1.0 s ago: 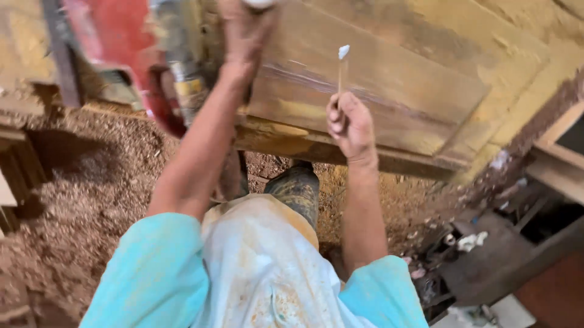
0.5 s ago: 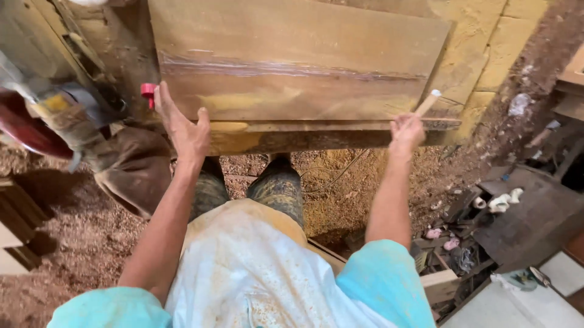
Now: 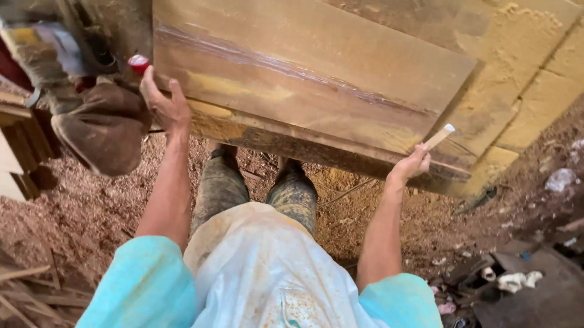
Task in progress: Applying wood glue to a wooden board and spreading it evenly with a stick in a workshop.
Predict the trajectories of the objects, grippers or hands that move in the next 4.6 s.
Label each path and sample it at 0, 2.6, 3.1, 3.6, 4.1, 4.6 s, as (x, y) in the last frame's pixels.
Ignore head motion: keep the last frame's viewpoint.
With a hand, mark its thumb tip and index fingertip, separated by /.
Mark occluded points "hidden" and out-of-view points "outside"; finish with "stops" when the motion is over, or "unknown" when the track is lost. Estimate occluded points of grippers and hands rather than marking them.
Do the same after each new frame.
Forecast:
flat wooden glue stick: (435, 140) (563, 51) (424, 84) (440, 98) (440, 78) (448, 93)
two-tone wooden board: (301, 73) (326, 37) (331, 39) stops
right hand: (421, 145)/(416, 146) (547, 73)/(533, 70) (412, 102)/(426, 84) (433, 111)/(440, 97) (449, 91)/(445, 78) (443, 108)/(453, 96)

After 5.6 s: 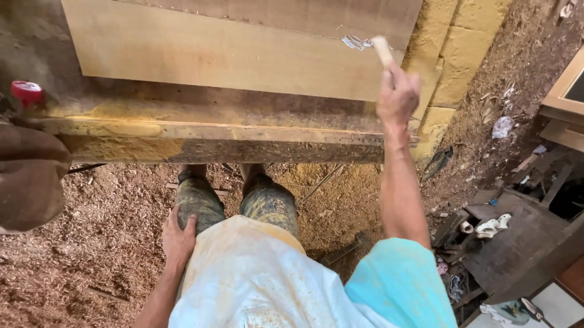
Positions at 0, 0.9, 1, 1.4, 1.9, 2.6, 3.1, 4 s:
flat wooden glue stick: (387, 58) (372, 52) (380, 60) (396, 57) (398, 65) (413, 61) (395, 57) outside
left hand: (194, 214)/(178, 204) (197, 209)/(181, 202) (197, 210)/(181, 203) (196, 209)/(180, 202) (195, 208)/(178, 201) (193, 207)/(177, 199) (195, 209)/(177, 200) outside
right hand: (384, 74)/(385, 64) (383, 67)/(379, 61) (387, 69)/(383, 64) (400, 66)/(401, 60) (399, 84)/(403, 72) (419, 77)/(418, 67) (385, 72)/(389, 63) outside

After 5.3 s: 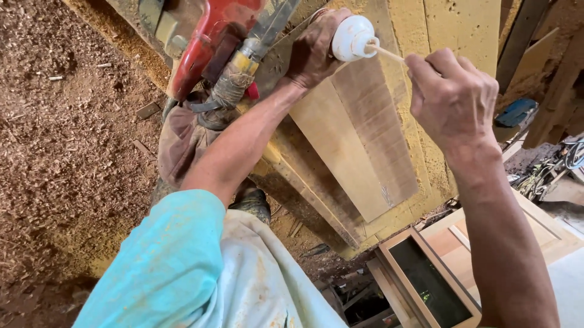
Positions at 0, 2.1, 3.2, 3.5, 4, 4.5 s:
flat wooden glue stick: (394, 56) (370, 95) (381, 165) (379, 170) (372, 160) (346, 149)
white glue bottle with red label: (345, 38) (348, 52) (358, 155) (361, 165) (353, 168) (325, 166)
small white bottle cap: (368, 45) hidden (360, 153) (372, 167) (325, 88) (299, 65)
left hand: (356, 48)/(344, 12) (353, 59)/(363, 40) (338, 150)/(341, 146) (347, 159)/(354, 156) (316, 85)/(313, 82) (301, 144)/(320, 113)
right hand: (412, 67)/(411, 57) (360, 88)/(344, 97) (367, 169)/(360, 153) (369, 176)/(363, 151) (362, 182)/(355, 153) (343, 178)/(326, 146)

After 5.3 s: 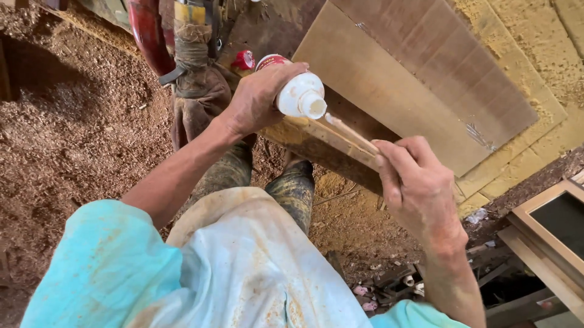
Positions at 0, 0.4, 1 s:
white glue bottle with red label: (288, 86) (286, 90) (299, 92)
left hand: (292, 101)/(303, 67) (291, 108)/(303, 74) (305, 113)/(315, 78)
right hand: (378, 160)/(380, 144) (370, 150)/(376, 149) (360, 134)/(363, 130)

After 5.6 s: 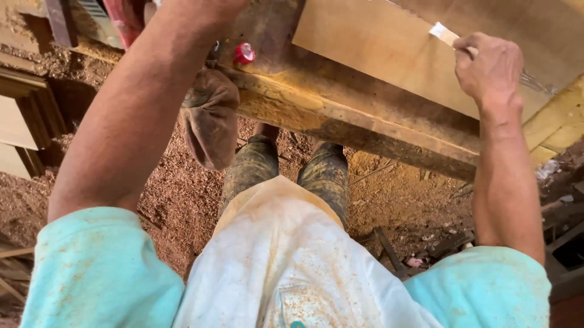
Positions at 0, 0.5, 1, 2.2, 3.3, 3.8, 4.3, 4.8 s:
flat wooden glue stick: (454, 39) (426, 35) (456, 36) (411, 51) hidden (443, 39) (456, 36) (457, 64)
right hand: (457, 45)/(452, 43) (425, 58)/(424, 44) (457, 33)/(462, 37) (418, 64)/(413, 48) unknown

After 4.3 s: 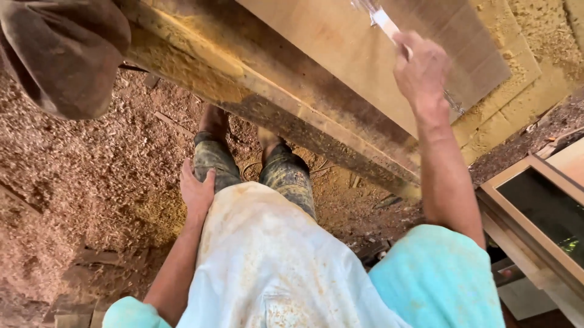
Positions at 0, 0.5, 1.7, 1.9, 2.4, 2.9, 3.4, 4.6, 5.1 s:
flat wooden glue stick: (392, 32) (390, 62) (433, 82) (405, 75) (421, 72) (440, 90) (441, 78) outside (370, 18)
left hand: (215, 170)/(188, 157) (214, 166)/(188, 153) (213, 157)/(183, 141) (211, 157)/(184, 139) (214, 156)/(187, 139) (214, 156)/(187, 139) (209, 159)/(183, 143) unknown
right hand: (398, 47)/(394, 40) (384, 88)/(392, 69) (438, 93)/(428, 80) (405, 95)/(406, 85) (430, 86)/(424, 79) (442, 102)/(441, 93) (433, 103)/(438, 89) outside (381, 26)/(377, 21)

